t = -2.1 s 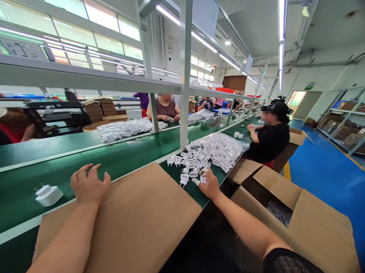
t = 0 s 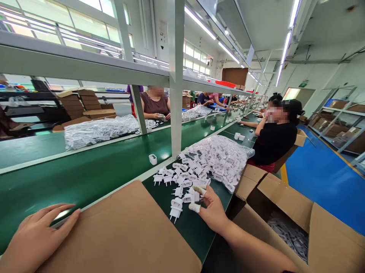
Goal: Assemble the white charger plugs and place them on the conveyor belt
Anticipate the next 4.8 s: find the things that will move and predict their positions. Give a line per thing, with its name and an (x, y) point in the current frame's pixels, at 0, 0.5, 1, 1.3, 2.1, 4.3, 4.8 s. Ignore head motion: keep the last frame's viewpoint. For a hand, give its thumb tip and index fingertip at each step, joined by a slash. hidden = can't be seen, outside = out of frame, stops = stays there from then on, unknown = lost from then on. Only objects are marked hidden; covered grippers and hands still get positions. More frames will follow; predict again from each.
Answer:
white charger body: (153, 159) (153, 159) (153, 159) (116, 171) (89, 258) (51, 208) hidden
white two-pin plug cap: (196, 196) (128, 261) (127, 266) (129, 229) (125, 229) hidden hidden
white two-pin plug cap: hidden hidden hidden hidden hidden (160, 189) (151, 191)
right hand: (187, 206)/(189, 191) (125, 267)/(121, 260) (138, 260)/(128, 266) (131, 231)/(127, 225) (139, 220)/(120, 223) (162, 190)/(153, 187) (153, 176)/(146, 188)

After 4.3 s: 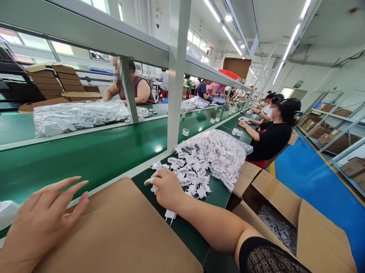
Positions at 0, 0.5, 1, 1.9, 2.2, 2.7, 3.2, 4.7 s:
white two-pin plug cap: (155, 187) (145, 191) (147, 191) (141, 202) (139, 205) (138, 208) (138, 208) (133, 225)
right hand: (156, 187)/(146, 184) (147, 173)/(138, 186) (140, 188)/(140, 185) (131, 207)/(134, 198) (126, 217)/(127, 205) (123, 223)/(124, 208) (124, 223)/(124, 208) (127, 234)/(121, 229)

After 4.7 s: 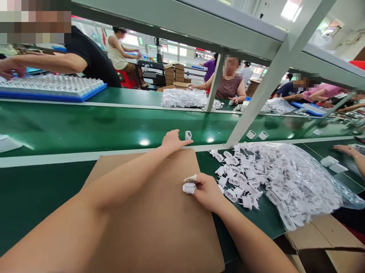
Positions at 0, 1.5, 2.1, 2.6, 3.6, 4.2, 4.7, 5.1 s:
white charger body: (188, 135) (181, 185) (178, 185) (173, 152) (189, 177) (159, 138) (130, 136) (130, 136)
white two-pin plug cap: (188, 187) (182, 182) (181, 184) (173, 146) (187, 177) (158, 134) (145, 132) (134, 131)
white charger body: hidden hidden (198, 139) (198, 139) (198, 139) (198, 139) (198, 139) (190, 138)
white two-pin plug cap: hidden hidden hidden hidden hidden hidden (199, 164) (180, 177)
left hand: (190, 142)/(179, 132) (180, 190)/(177, 189) (182, 191)/(179, 187) (179, 155)/(175, 152) (185, 185)/(184, 179) (163, 140)/(158, 139) (186, 140)/(175, 132) (189, 140)/(184, 136)
right hand: (184, 190)/(182, 184) (184, 181)/(173, 177) (184, 183)/(177, 174) (204, 165)/(204, 156) (192, 178)/(182, 174) (206, 167)/(202, 164) (203, 168)/(198, 162) (186, 183)/(184, 180)

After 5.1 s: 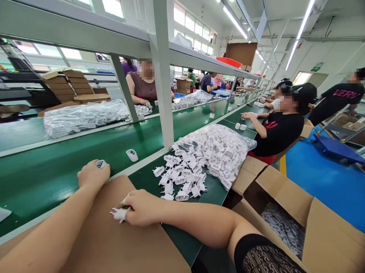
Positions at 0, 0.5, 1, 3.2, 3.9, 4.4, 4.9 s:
white charger body: (101, 164) (65, 238) outside hidden hidden hidden hidden
white two-pin plug cap: (119, 215) (126, 192) (82, 233) hidden hidden hidden hidden
white charger body: (132, 155) (132, 155) (132, 155) (55, 200) (84, 241) (86, 240) (76, 248)
white two-pin plug cap: hidden hidden hidden (126, 194) (59, 252) (59, 244) (50, 261)
left hand: (112, 163)/(103, 162) (105, 221)/(110, 197) (107, 230)/(106, 224) (68, 190)/(68, 187) (106, 234)/(101, 234) (108, 238)/(95, 224) (103, 235)/(99, 228)
right hand: (122, 219)/(120, 217) (119, 196)/(121, 190) (106, 221)/(89, 225) (118, 202)/(119, 191) (98, 227)/(89, 221) (90, 229)/(96, 214) (98, 225)/(84, 227)

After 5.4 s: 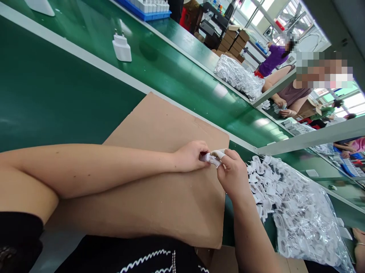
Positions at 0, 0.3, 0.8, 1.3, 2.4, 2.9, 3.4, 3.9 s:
white charger body: (204, 157) (205, 156) (204, 157) (226, 142) (251, 116) stops
white two-pin plug cap: (212, 158) (212, 156) (211, 158) (230, 141) (254, 110) stops
white charger body: hidden (268, 142) (268, 142) (268, 142) (268, 142) (268, 142) (268, 142) (233, 121)
left hand: (213, 165)/(208, 161) (211, 164)/(209, 161) (212, 164)/(208, 161) (215, 143)/(214, 135) unknown
right hand: (223, 163)/(213, 161) (225, 161)/(213, 156) (220, 161)/(214, 162) (239, 159)/(245, 149) (249, 167)/(246, 158) (246, 162)/(246, 154) (256, 155)/(253, 151) (256, 155)/(251, 153)

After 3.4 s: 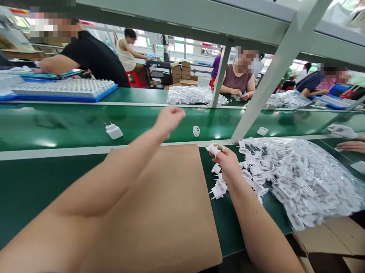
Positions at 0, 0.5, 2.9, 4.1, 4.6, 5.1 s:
white charger body: (196, 131) (189, 130) (130, 132) stops
white two-pin plug cap: (213, 149) (206, 150) (125, 128) stops
white charger body: (262, 131) (262, 131) (262, 131) (262, 131) (203, 132) (177, 174)
white two-pin plug cap: hidden hidden (203, 155) (186, 181) (204, 155) (187, 167)
left hand: (189, 117)/(185, 115) (193, 134)/(193, 133) unknown
right hand: (211, 148)/(211, 145) (206, 149)/(208, 148) (206, 161)/(202, 154) (194, 181)/(187, 181) (202, 153)/(202, 153) (194, 168)/(185, 162)

